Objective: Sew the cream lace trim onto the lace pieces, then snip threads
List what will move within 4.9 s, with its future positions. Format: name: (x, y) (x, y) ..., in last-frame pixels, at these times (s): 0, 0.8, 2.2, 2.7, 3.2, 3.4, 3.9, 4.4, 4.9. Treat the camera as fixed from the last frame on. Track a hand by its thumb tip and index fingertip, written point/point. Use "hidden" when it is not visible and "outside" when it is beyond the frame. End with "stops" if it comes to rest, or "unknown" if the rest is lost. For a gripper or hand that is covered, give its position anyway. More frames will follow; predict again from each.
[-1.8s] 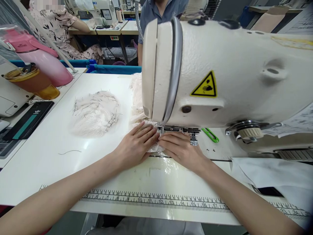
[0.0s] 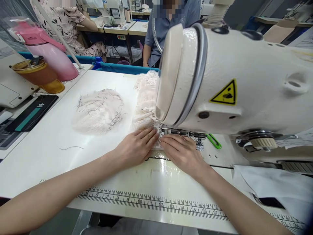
left hand: (153, 146)/(158, 135) (157, 146)/(160, 136) (149, 144)/(155, 136) (152, 147)/(150, 152) (151, 154)/(161, 138) (149, 151)/(161, 138) (149, 150)/(160, 136) (153, 151)/(160, 135) (152, 152)/(161, 136)
right hand: (167, 145)/(160, 144) (170, 143)/(160, 140) (166, 145)/(162, 144) (160, 156)/(158, 158) (161, 156)/(158, 158) (161, 154)/(157, 159) (163, 153)/(158, 157) (166, 151)/(162, 154) (168, 147)/(164, 148)

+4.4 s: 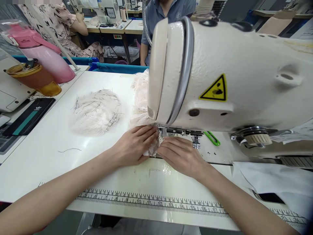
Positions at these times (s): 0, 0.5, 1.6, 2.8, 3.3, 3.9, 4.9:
cream lace piece with trim: (147, 132) (148, 133) (145, 126) (145, 124) (145, 123) (145, 120) (145, 118)
left hand: (151, 151)/(158, 134) (151, 151)/(159, 135) (151, 141)/(152, 141) (150, 141)/(158, 135) (153, 141)/(158, 134) (154, 139)/(159, 133) (154, 138)/(156, 132)
right hand: (164, 150)/(160, 153) (166, 146)/(162, 147) (163, 145)/(158, 146) (168, 140)/(161, 134) (170, 137)/(163, 132) (164, 142)/(161, 136) (161, 145)/(160, 135)

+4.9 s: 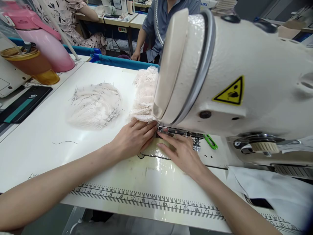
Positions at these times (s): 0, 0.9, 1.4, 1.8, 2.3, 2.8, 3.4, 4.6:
cream lace piece with trim: (146, 116) (146, 117) (144, 106) stops
left hand: (153, 137)/(155, 130) (150, 120)/(151, 116) (126, 110)/(134, 107) (95, 118)/(99, 121) (88, 113)/(91, 117) (73, 100)/(74, 104) (98, 115)/(101, 113) (95, 118)/(96, 121)
right hand: (160, 144)/(159, 134) (169, 142)/(166, 135) (172, 144)/(168, 135) unknown

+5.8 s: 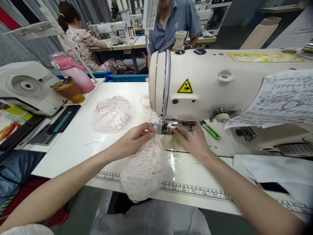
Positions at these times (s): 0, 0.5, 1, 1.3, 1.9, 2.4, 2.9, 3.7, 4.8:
cream lace piece with trim: (144, 167) (157, 159) (157, 151) (157, 150) (157, 150) (156, 148) (156, 138) (155, 136) (155, 133)
left hand: (151, 131)/(150, 136) (162, 149)/(169, 138) (161, 141)/(166, 131) (161, 141)/(166, 131) (162, 140)/(166, 130) (161, 141)/(166, 135) (146, 157)/(151, 157) (158, 151)/(152, 152) (158, 141)/(155, 149)
right hand: (175, 128)/(173, 127) (180, 134)/(170, 134) (171, 134)/(165, 130) (172, 134)/(164, 129) (172, 136)/(165, 129) (182, 136)/(172, 137) (176, 145)/(170, 145) (174, 141)/(169, 145) (169, 145)/(165, 146)

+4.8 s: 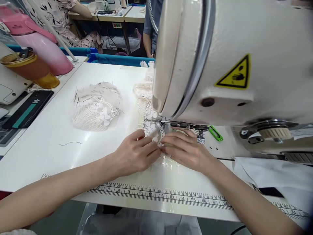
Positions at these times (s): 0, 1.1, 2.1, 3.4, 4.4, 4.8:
cream lace piece with trim: (152, 133) (155, 133) (152, 132) (152, 127) (149, 127) (148, 126)
left hand: (156, 145)/(151, 154) (158, 149)/(164, 135) (150, 142)/(160, 133) (155, 141)/(160, 129) (154, 137)/(157, 135) (150, 139)/(160, 130)
right hand: (168, 148)/(163, 149) (169, 144)/(165, 146) (166, 144)/(159, 146) (170, 138)/(164, 137) (168, 138)/(159, 137) (168, 139)/(160, 141)

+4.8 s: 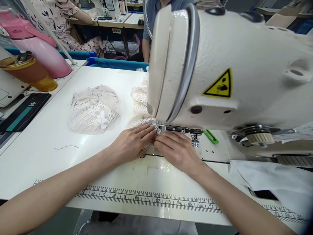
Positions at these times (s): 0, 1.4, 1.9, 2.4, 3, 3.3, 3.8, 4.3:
left hand: (147, 142)/(157, 134) (152, 145)/(157, 132) (151, 145)/(158, 135) (146, 140)/(155, 134) (151, 144)/(158, 135) stops
right hand: (165, 142)/(156, 144) (168, 139)/(165, 139) (169, 138)/(164, 138) (167, 141)/(157, 140) (161, 149)/(156, 146) (162, 149)/(158, 147) (164, 146)/(159, 142) (169, 142)/(160, 141)

